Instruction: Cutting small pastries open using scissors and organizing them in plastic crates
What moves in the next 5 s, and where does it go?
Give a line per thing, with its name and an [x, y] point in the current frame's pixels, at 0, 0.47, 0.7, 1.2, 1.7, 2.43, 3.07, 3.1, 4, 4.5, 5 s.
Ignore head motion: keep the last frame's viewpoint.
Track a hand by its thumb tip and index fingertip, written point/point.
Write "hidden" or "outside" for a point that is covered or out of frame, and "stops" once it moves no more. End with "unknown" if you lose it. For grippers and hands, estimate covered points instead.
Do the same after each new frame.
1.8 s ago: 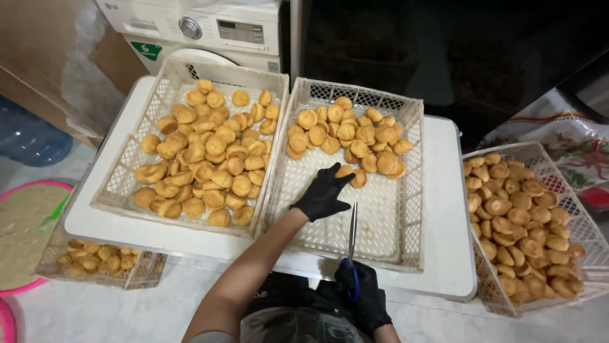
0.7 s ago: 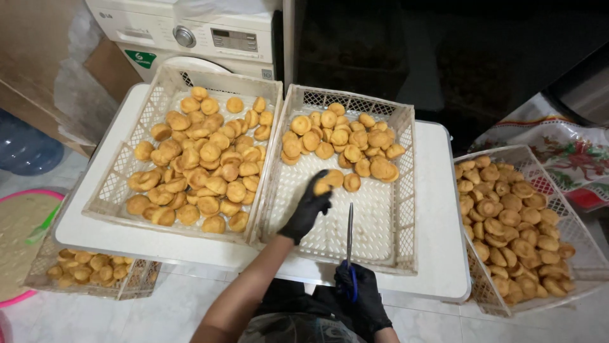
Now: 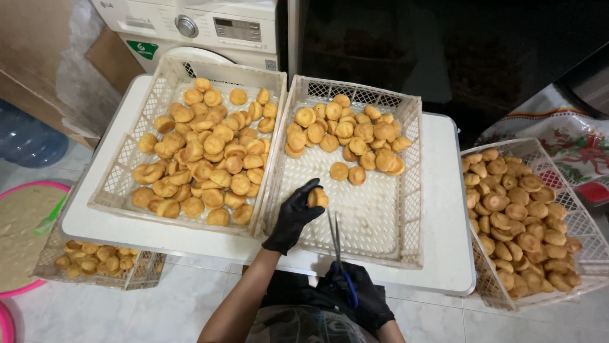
blue-handled scissors: [339, 259] [335, 262] [336, 262] [337, 261] [348, 255] [369, 251] [367, 247] [367, 246] [343, 257] [341, 258] [336, 257]
round golden pastry: [318, 198] [315, 198] [322, 207] [331, 221] [314, 196] hidden hidden hidden hidden hidden hidden
round golden pastry: [339, 171] [339, 171] [339, 171] [339, 171] [339, 171] [345, 181] [351, 189] [349, 188] [328, 193] [321, 191] [316, 192]
left hand: [323, 209]/[316, 182] [321, 212]/[312, 182] [327, 222]/[322, 193] [333, 238]/[336, 204] [314, 204]/[309, 179] [352, 178]/[359, 167] [355, 193]/[361, 174] [351, 191]/[356, 174] [325, 192]/[329, 174] [320, 192]/[321, 172] [315, 190]/[317, 176]
right hand: [330, 273]/[331, 278] [325, 286]/[324, 276] [331, 279]/[329, 272] [332, 271]/[336, 276] [336, 273]/[338, 277] [361, 259]/[357, 261] [355, 255]/[357, 264] [355, 256]/[357, 261] [335, 274]/[334, 274] [336, 276]/[336, 265] [337, 278]/[335, 271]

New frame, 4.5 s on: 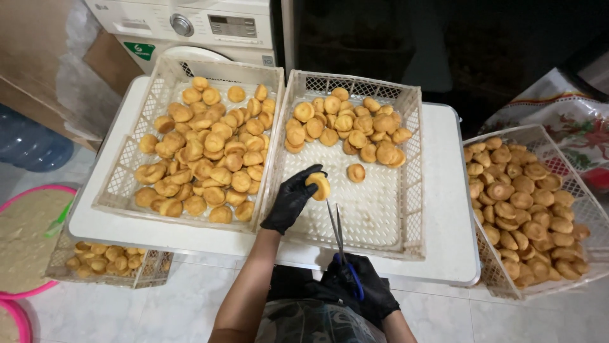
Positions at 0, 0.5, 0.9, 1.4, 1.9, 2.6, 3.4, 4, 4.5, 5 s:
blue-handled scissors: [342, 252] [337, 251] [335, 252] [337, 252] [364, 243] [375, 239] [356, 243] [342, 246] [347, 242] [368, 244]
round golden pastry: [319, 186] [313, 187] [318, 197] [324, 216] hidden hidden hidden hidden hidden hidden
round golden pastry: [356, 172] [356, 172] [356, 172] [356, 172] [356, 172] [363, 180] [320, 181] [331, 201] [283, 171] hidden
left hand: [318, 186]/[318, 166] [313, 185]/[314, 171] [319, 197]/[322, 181] [323, 215]/[332, 201] [364, 180]/[366, 154] [373, 194]/[378, 175] [330, 196]/[318, 166] [334, 220]/[334, 186] [287, 184]/[279, 168] [319, 248]/[324, 238]
right hand: [336, 270]/[337, 259] [338, 271]/[336, 265] [329, 262]/[327, 274] [333, 267]/[336, 274] [355, 252]/[353, 256] [364, 249]/[365, 252] unknown

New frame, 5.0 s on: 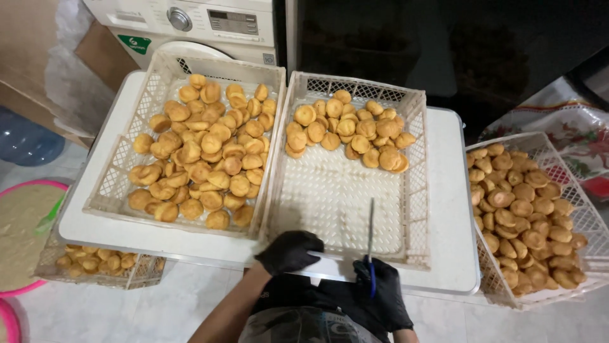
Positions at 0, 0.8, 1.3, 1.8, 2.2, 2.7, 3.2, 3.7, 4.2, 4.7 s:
blue-handled scissors: [369, 253] hidden hidden hidden [452, 255] [433, 232] [436, 229] [398, 253] [372, 255] [353, 263]
white plastic crate of pastries: [349, 170] [393, 186] [410, 195] [392, 199] [361, 180] [350, 169] stops
round golden pastry: hidden hidden hidden hidden hidden hidden [402, 196] [350, 212] [330, 212] [329, 205]
left hand: [319, 258]/[324, 247] [322, 196]/[322, 199] [357, 229]/[357, 206] [330, 263]/[322, 226] [354, 281]/[335, 252] [410, 211]/[415, 185] [402, 206]/[404, 194] [360, 221]/[351, 206] [342, 214]/[344, 199] [329, 202]/[332, 184]

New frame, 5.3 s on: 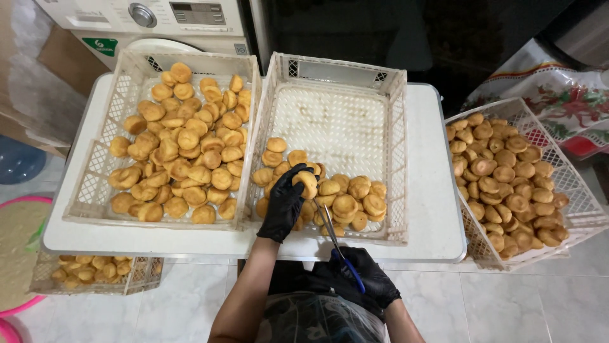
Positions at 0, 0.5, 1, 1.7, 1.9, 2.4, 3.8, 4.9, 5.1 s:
blue-handled scissors: [336, 246] [331, 240] [342, 233] [338, 237] [334, 238] [332, 243] [342, 236] [330, 239] [330, 239]
round golden pastry: [304, 184] [322, 204] [232, 122] hidden hidden hidden hidden hidden hidden
round golden pastry: hidden hidden hidden [283, 183] [281, 180] [302, 187] [260, 150] hidden hidden
round golden pastry: [276, 145] [276, 145] [276, 145] [276, 145] [276, 145] [276, 145] hidden hidden [308, 166]
left hand: [303, 183]/[303, 165] [322, 206]/[328, 192] [250, 149]/[255, 132] [283, 188]/[284, 170] [289, 185]/[283, 169] [300, 184]/[303, 171] [246, 152]/[256, 143] [287, 146]/[295, 133] [316, 173]/[319, 160]
right hand: [344, 269]/[338, 252] [326, 268]/[329, 252] [333, 249]/[338, 255] [331, 253]/[334, 257] [327, 255]/[331, 258] [336, 269]/[337, 247] [333, 248]/[336, 257] [323, 260]/[328, 259] [322, 257]/[324, 254]

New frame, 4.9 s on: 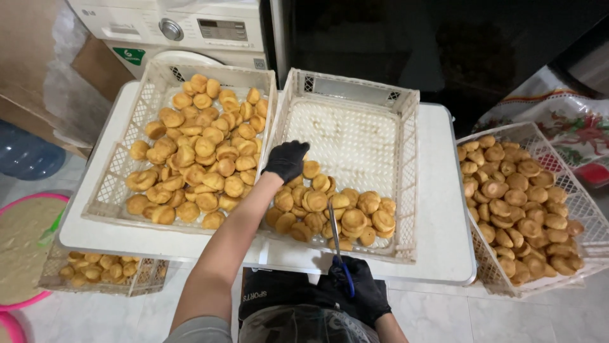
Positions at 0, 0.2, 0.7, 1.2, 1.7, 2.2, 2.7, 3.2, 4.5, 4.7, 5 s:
blue-handled scissors: [338, 252] [338, 252] [335, 256] [333, 260] [335, 257] [355, 250] [357, 250] [341, 253] [360, 251] [375, 250] [382, 253]
round golden pastry: hidden [321, 179] [306, 197] [310, 207] [313, 219] hidden hidden hidden hidden hidden hidden
round golden pastry: hidden hidden hidden hidden hidden hidden [343, 200] [321, 189] [224, 131] hidden hidden
left hand: [300, 158]/[308, 146] [328, 186]/[332, 174] [304, 196]/[305, 179] [313, 209]/[315, 188] [314, 219]/[320, 205] [363, 228]/[368, 204] [350, 211]/[347, 186] [327, 205]/[315, 172] [327, 182]/[331, 174] [384, 222]/[391, 211] [392, 225]/[384, 224]
right hand: [330, 273]/[335, 272] [329, 270]/[332, 267] [335, 280]/[338, 269] [331, 281]/[331, 270] [328, 280]/[330, 276] [344, 260]/[348, 269] [345, 264]/[348, 267] [341, 276]/[345, 263] [349, 264]/[350, 268] [363, 262]/[363, 262] [374, 261]/[369, 265]

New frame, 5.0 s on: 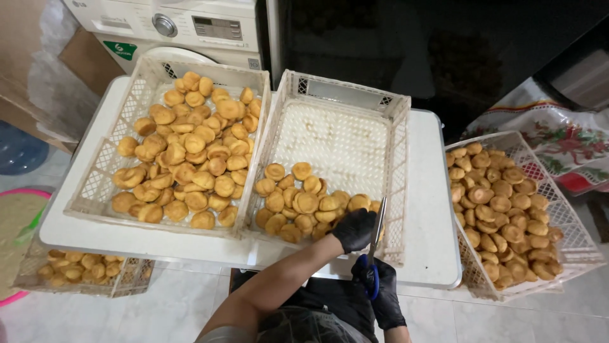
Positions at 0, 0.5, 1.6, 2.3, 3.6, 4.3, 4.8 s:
blue-handled scissors: [371, 254] [370, 253] [330, 258] [327, 253] [341, 250] stops
round golden pastry: hidden [378, 220] [308, 195] [317, 211] hidden hidden hidden
left hand: [381, 227]/[374, 226] [380, 234]/[391, 202] [311, 208]/[299, 176] [321, 230]/[314, 193] [272, 181]/[268, 170] [277, 178]/[278, 177] [278, 178]/[278, 179]
right hand: [363, 262]/[358, 267] [360, 260]/[357, 264] [335, 287]/[334, 288] [324, 287]/[328, 288] [333, 257]/[331, 266] [329, 263]/[330, 259] [330, 263]/[329, 262]

